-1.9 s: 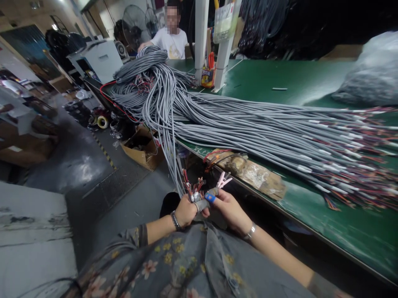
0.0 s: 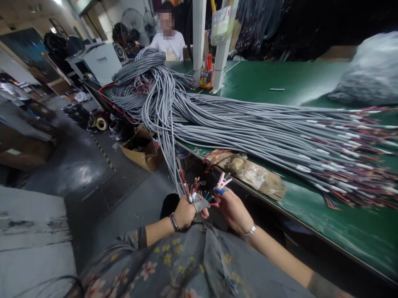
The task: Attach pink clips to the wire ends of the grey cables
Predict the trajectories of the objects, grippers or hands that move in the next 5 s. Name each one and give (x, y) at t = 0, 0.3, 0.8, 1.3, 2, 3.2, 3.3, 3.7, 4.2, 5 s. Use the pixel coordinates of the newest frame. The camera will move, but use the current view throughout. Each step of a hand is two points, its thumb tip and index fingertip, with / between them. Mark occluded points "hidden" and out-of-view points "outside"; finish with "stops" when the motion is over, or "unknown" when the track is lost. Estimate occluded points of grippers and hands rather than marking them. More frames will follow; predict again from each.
bunch of grey cables with coloured wire ends: (193, 197) (194, 192) (200, 186) (199, 188) (197, 186) (194, 194) (193, 193) (195, 189) (199, 189) (199, 198)
left hand: (210, 200)/(206, 210) (213, 199)/(209, 205) (218, 194)/(212, 199) (218, 197)/(211, 202) (217, 192)/(211, 198) (211, 195)/(208, 206) (209, 193)/(206, 204) (215, 192)/(209, 202) (218, 190)/(211, 200) (219, 202)/(211, 212)
right hand: (215, 189)/(217, 194) (228, 181)/(218, 186) (225, 174)/(216, 181) (230, 174)/(216, 184) (227, 174)/(215, 182) (211, 197)/(213, 201) (211, 196)/(212, 200) (231, 176)/(218, 184) unknown

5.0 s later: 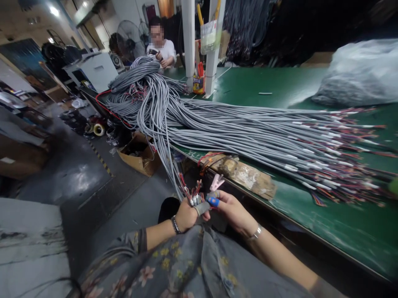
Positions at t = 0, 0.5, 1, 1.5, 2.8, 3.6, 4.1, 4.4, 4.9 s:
bunch of grey cables with coloured wire ends: (195, 200) (194, 199) (196, 191) (197, 190) (195, 199) (195, 190) (195, 191) (195, 190) (192, 198)
left hand: (214, 204)/(208, 215) (212, 201)/(208, 213) (215, 196)/(211, 205) (215, 193)/(210, 200) (213, 202)/(207, 216) (213, 193)/(209, 201) (215, 193)/(208, 203) (214, 193)/(207, 203) (207, 199)/(205, 213)
right hand: (209, 199)/(210, 203) (208, 198)/(210, 203) (221, 177)/(210, 182) (223, 176)/(209, 180) (206, 200)/(209, 201) (224, 177)/(216, 189) (221, 176)/(209, 180) (221, 175)/(210, 179) (218, 192)/(211, 201)

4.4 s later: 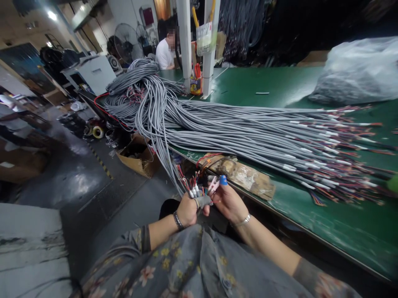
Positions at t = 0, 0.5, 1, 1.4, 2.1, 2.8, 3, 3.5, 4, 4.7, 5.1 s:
bunch of grey cables with coloured wire ends: (194, 192) (192, 199) (196, 201) (196, 201) (194, 201) (194, 201) (193, 200) (192, 198) (191, 195) (196, 190) (192, 197)
left hand: (213, 194)/(207, 205) (207, 201)/(205, 215) (214, 207)/(207, 217) (213, 205)/(209, 215) (211, 204)/(208, 216) (212, 204)/(207, 215) (212, 201)/(207, 213) (210, 201)/(206, 212) (209, 198)/(206, 208) (215, 197)/(211, 204) (211, 201)/(208, 210)
right hand: (220, 176)/(209, 180) (217, 193)/(211, 202) (212, 198)/(209, 201) (208, 200)/(210, 204) (205, 200)/(208, 204) (205, 199)/(210, 203) (205, 198)/(209, 203) (205, 196)/(208, 203) (224, 180)/(213, 187) (218, 180)/(212, 186) (217, 182)/(210, 187)

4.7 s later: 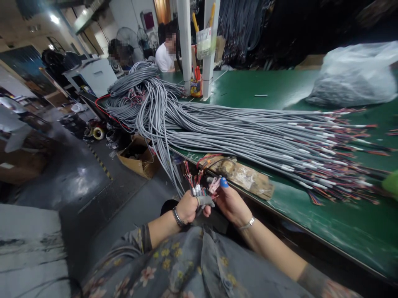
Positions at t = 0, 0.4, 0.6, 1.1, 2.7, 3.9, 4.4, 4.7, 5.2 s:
bunch of grey cables with coloured wire ends: (197, 190) (193, 197) (193, 194) (194, 191) (193, 194) (187, 195) (189, 195) (190, 194) (203, 209)
left hand: (215, 197)/(211, 204) (212, 201)/(208, 210) (212, 196)/(207, 205) (212, 194)/(209, 202) (211, 194)/(207, 204) (204, 196)/(201, 204) (204, 196)/(201, 202) (205, 193)/(205, 197) (222, 225)/(216, 223)

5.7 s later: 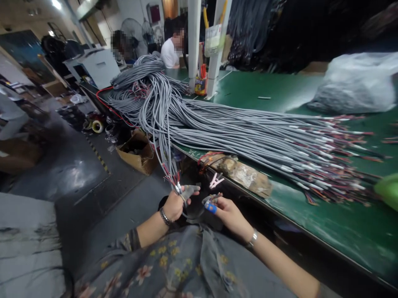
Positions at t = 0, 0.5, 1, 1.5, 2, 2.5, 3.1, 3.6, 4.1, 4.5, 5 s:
bunch of grey cables with coloured wire ends: (178, 189) (189, 193) (194, 195) (197, 195) (194, 195) (192, 194) (194, 197) (193, 197) (190, 188) (192, 184) (196, 195)
left hand: (197, 190)/(201, 191) (207, 195)/(206, 198) (217, 205)/(204, 201) (216, 208)/(207, 212) (215, 199)/(205, 207) (212, 196)/(205, 203) (213, 199)/(205, 210) (211, 198)/(206, 209) (209, 196)/(203, 203) (208, 193)/(204, 198) (214, 201)/(206, 207)
right hand: (206, 206)/(206, 207) (204, 203)/(208, 209) (204, 197)/(210, 202) (208, 198)/(208, 199) (209, 195)/(210, 199) (208, 197)/(210, 201) (207, 195)/(205, 197) (207, 193)/(210, 197) (223, 183)/(212, 189) (224, 177)/(213, 189) (209, 195)/(209, 198)

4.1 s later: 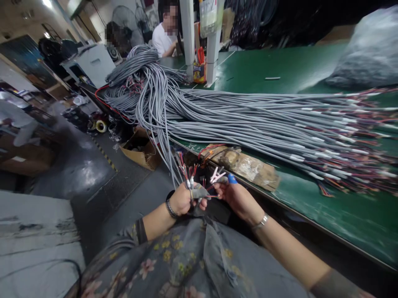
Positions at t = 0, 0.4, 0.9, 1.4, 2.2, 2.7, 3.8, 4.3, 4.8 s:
bunch of grey cables with coloured wire ends: (190, 184) (193, 179) (198, 190) (193, 189) (193, 189) (194, 189) (194, 180) stops
left hand: (210, 191)/(205, 198) (209, 189)/(206, 193) (217, 196)/(209, 202) (212, 189)/(206, 199) stops
right hand: (225, 177)/(214, 183) (225, 171)/(215, 183) (210, 191)/(211, 192) (211, 190)/(211, 193) (212, 190)/(209, 188) (210, 191)/(210, 192) (224, 172)/(214, 182) (223, 170)/(213, 176) (223, 171)/(214, 176)

